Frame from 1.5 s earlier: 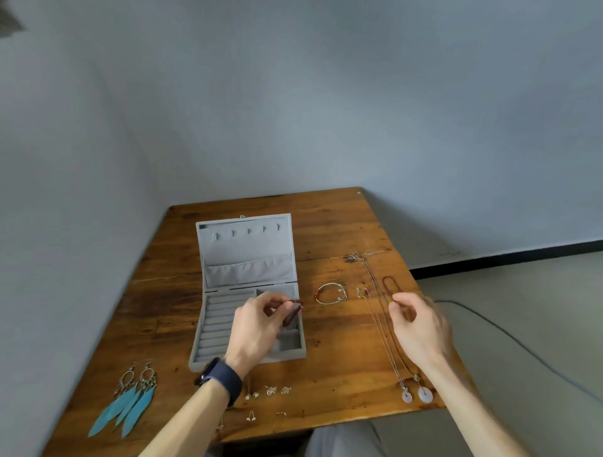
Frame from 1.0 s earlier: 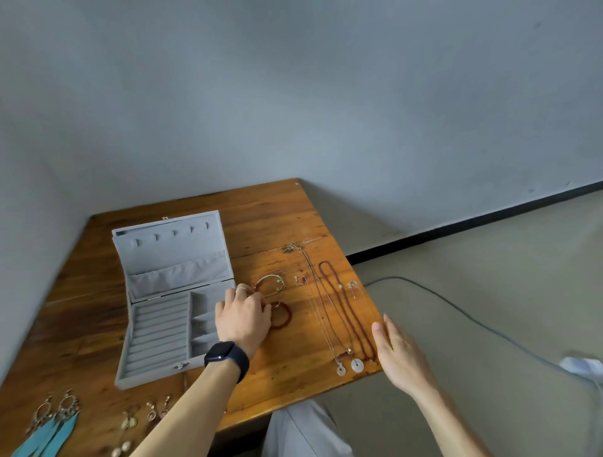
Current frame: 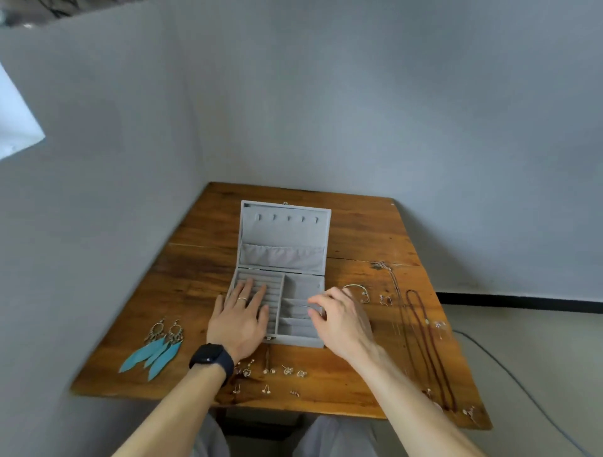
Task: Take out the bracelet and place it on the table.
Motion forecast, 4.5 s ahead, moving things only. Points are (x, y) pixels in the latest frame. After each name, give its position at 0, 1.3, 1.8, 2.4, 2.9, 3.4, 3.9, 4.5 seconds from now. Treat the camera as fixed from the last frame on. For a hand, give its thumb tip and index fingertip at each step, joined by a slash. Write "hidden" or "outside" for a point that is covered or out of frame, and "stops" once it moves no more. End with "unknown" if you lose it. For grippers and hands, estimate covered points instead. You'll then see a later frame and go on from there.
thin silver bangle: hidden (342, 339) (384, 356) (381, 366) (357, 357) stops
fine silver chain bracelet: hidden hidden hidden hidden (330, 335) (349, 364) (356, 398) (362, 397)
left hand: (263, 302)/(262, 281) (289, 305)/(294, 286) (319, 314)/(313, 305) (324, 312)/(310, 314) (335, 310)/(328, 323) (349, 342)/(339, 360) (342, 372)/(331, 358) (338, 370)/(332, 357)
right hand: (310, 306)/(309, 296) (346, 320)/(343, 317) (395, 342)/(393, 341) (383, 350)/(384, 344) (371, 344)/(372, 343) (362, 377)/(354, 376) (370, 391)/(374, 403) (382, 383)/(388, 388)

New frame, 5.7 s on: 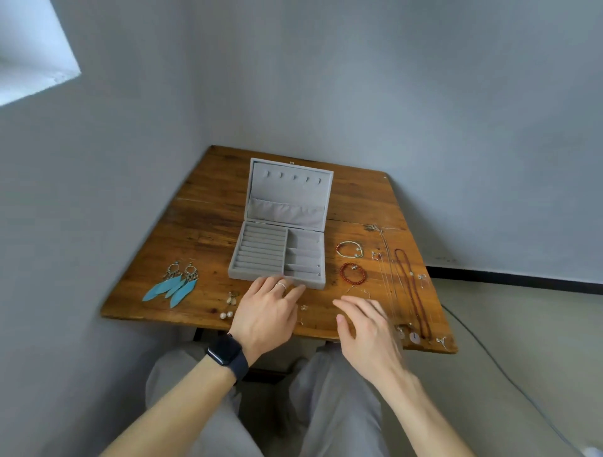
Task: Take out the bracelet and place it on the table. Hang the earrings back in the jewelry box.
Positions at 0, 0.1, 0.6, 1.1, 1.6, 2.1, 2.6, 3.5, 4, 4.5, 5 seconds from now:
turquoise feather earring: (184, 286) (184, 286) (184, 286) (182, 289) (218, 282) (272, 279) (309, 276) (274, 207) (260, 199) (257, 201) (259, 215)
turquoise feather earring: (164, 285) (164, 285) (164, 285) (164, 285) (163, 286) (220, 263) (273, 269) (260, 210) (249, 208) stops
left hand: (296, 302)/(302, 280) (271, 296)/(276, 275) (157, 274)/(146, 256) (152, 278)/(142, 260) (172, 258)/(175, 257) (239, 229)/(241, 223) (296, 235)/(296, 240) (259, 189)/(227, 178) (251, 191)/(247, 186) stops
right hand: (341, 317)/(336, 301) (315, 307)/(310, 293) (195, 260)/(196, 248) (184, 260)/(183, 261) (221, 247)/(216, 248) (277, 250)/(273, 242) (301, 234)/(297, 235) (267, 176)/(264, 181) (265, 173)/(261, 182) (266, 170)/(262, 181) (261, 187)/(256, 195)

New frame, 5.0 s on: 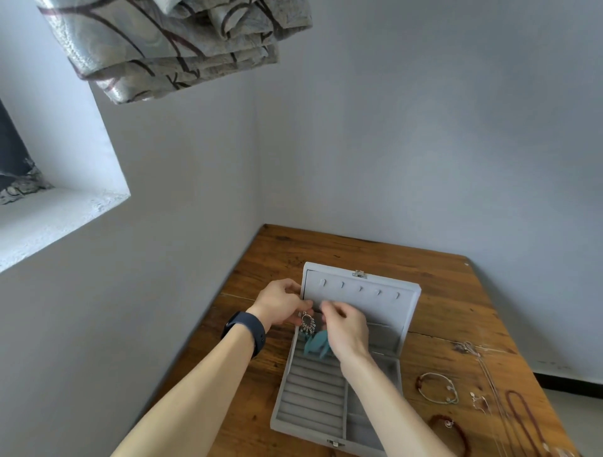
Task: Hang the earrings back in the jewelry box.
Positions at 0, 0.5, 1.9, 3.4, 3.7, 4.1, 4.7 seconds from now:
turquoise feather earring: (321, 341) (320, 330) (318, 327) hidden hidden (321, 327) (319, 329)
turquoise feather earring: (308, 333) (308, 335) (307, 335) (310, 324) (314, 318) (311, 315) (305, 327)
left hand: (311, 305)/(306, 296) (310, 305)/(305, 296) (310, 306)/(304, 297) (310, 286)/(308, 271) (316, 282)/(293, 256) (313, 284)/(305, 276) (310, 291)/(301, 284)
right hand: (325, 301)/(318, 311) (328, 286)/(322, 295) (328, 287)/(317, 295) (334, 282)/(326, 287) (340, 281)/(329, 288) (335, 279)/(322, 288) (331, 285)/(321, 292)

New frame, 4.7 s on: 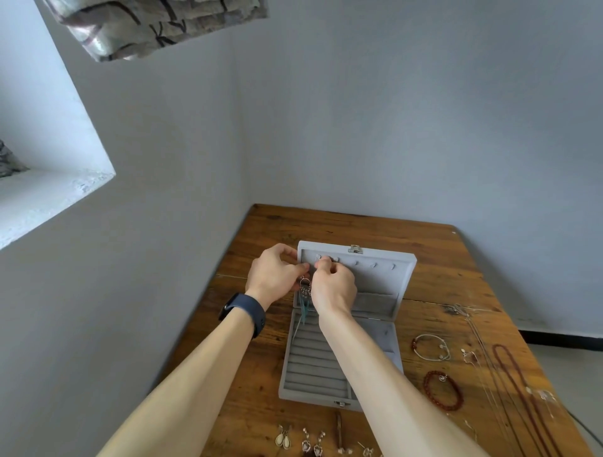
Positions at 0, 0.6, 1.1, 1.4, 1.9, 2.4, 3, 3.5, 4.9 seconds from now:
turquoise feather earring: (319, 299) (318, 300) (329, 285) (330, 281) (328, 280) (324, 287) (323, 287) (333, 301) (350, 327)
turquoise feather earring: (304, 298) (305, 296) (312, 292) (308, 288) (317, 289) (315, 288) (315, 286) (306, 295) (340, 299)
left hand: (308, 263)/(298, 256) (309, 263)/(298, 254) (309, 256)/(305, 246) (307, 253)/(302, 244) (315, 250)/(316, 249) (314, 249)/(317, 249) (315, 253)/(319, 252) (308, 262)/(297, 254) (349, 276)/(347, 284)
right hand: (328, 256)/(318, 263) (326, 263)/(317, 269) (339, 246)/(328, 248) (337, 246)/(326, 249) (336, 245)/(325, 252) (331, 247)/(319, 259) (329, 253)/(320, 263) (330, 252)/(323, 266) (336, 305)/(331, 293)

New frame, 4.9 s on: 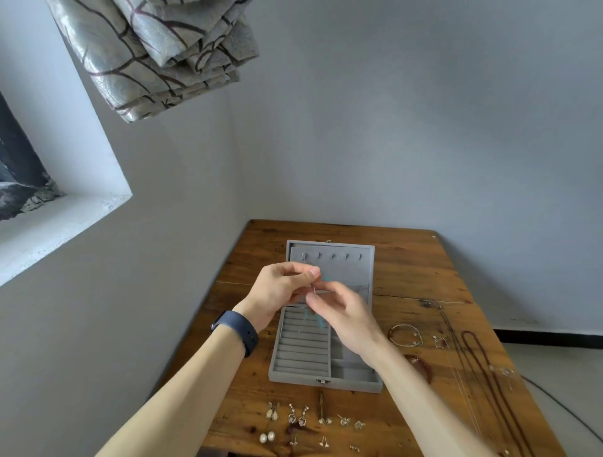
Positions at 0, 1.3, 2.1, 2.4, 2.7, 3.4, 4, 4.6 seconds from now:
turquoise feather earring: (322, 311) (319, 278) (311, 290) (307, 296) (315, 291) (303, 279) stops
turquoise feather earring: (314, 288) (313, 273) (309, 286) (306, 295) (311, 285) (302, 277) stops
left hand: (320, 269)/(320, 276) (310, 271)/(303, 266) (296, 266)/(288, 250) (294, 265)/(286, 252) (296, 272)/(286, 256) (295, 286)/(285, 264) (289, 285)/(279, 270) (276, 363)/(272, 349)
right hand: (310, 292)/(307, 284) (329, 280)/(325, 285) (307, 253)/(304, 263) (304, 259)/(302, 269) (310, 269)/(310, 275) (313, 290)/(308, 283) (351, 374)/(351, 364) (373, 398)/(357, 377)

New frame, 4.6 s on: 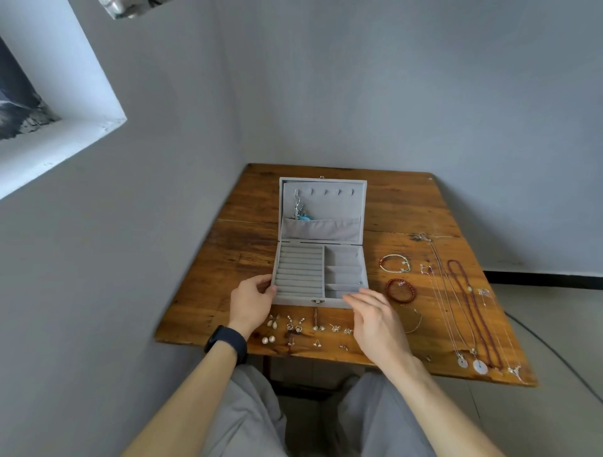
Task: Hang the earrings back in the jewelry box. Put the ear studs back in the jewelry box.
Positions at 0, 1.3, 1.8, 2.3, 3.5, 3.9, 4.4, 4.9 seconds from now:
cream teardrop earring: (275, 323) (296, 296) (318, 265) stops
cream teardrop earring: (269, 322) (247, 302) (247, 299) (247, 299) (249, 300) (287, 264) (316, 259) (317, 258)
left hand: (274, 284)/(270, 274) (239, 301)/(241, 300) (237, 299)/(239, 299) (237, 300)/(237, 299) (239, 300)/(241, 298) (282, 260)/(286, 258) (315, 255)/(312, 259) (317, 249)/(312, 251)
right hand: (360, 311)/(347, 295) (298, 292)/(297, 290) (318, 261)/(313, 263) (320, 248)/(316, 251) (334, 267)/(336, 257) (336, 280)/(342, 260) (339, 278)/(345, 258) (340, 279)/(347, 258)

